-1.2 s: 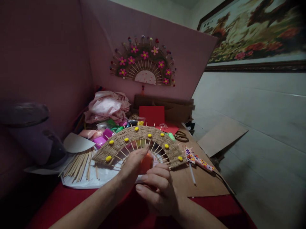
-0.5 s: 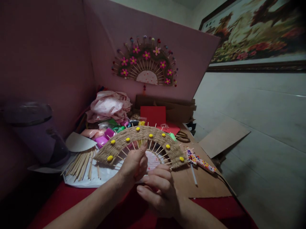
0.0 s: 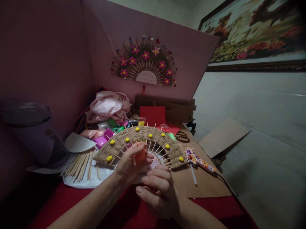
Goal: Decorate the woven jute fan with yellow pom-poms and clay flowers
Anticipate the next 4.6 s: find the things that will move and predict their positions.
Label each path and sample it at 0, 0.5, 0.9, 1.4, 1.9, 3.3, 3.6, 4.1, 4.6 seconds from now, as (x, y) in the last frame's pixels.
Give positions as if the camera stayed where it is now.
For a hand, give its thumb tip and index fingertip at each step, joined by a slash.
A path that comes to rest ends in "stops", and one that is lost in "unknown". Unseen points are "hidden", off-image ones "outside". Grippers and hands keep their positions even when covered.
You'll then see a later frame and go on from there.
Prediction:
orange clay lump: (140, 155) (139, 161) (148, 149) (147, 153) (149, 153) (146, 156) (144, 157) (144, 157) (139, 155)
left hand: (146, 147)/(147, 145) (140, 138)/(140, 162) (153, 150)/(150, 143) (150, 155)/(152, 146) (152, 150)/(153, 149) (150, 151)/(147, 153) (150, 150)/(146, 153) (150, 153)/(147, 158) (146, 146)/(145, 151)
right hand: (145, 190)/(139, 193) (153, 180)/(145, 176) (158, 154)/(155, 146) (150, 155)/(150, 150) (156, 151)/(152, 148) (151, 155)/(150, 155) (151, 155)/(150, 154) (151, 154)/(149, 151) (156, 149)/(156, 148)

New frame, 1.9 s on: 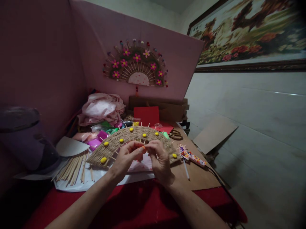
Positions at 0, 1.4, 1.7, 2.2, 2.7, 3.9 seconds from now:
orange clay lump: (142, 151) (139, 155) (137, 156) (138, 156) (133, 154) (136, 162)
left hand: (144, 148)/(146, 147) (143, 150)/(140, 152) (143, 148)/(140, 152) (143, 151)/(140, 156) (139, 145)/(138, 150) (145, 147)/(143, 157)
right hand: (149, 149)/(145, 147) (144, 154)/(143, 154) (144, 154)/(143, 152) (144, 153)/(142, 150) (149, 147)/(149, 147) (146, 152)/(143, 150)

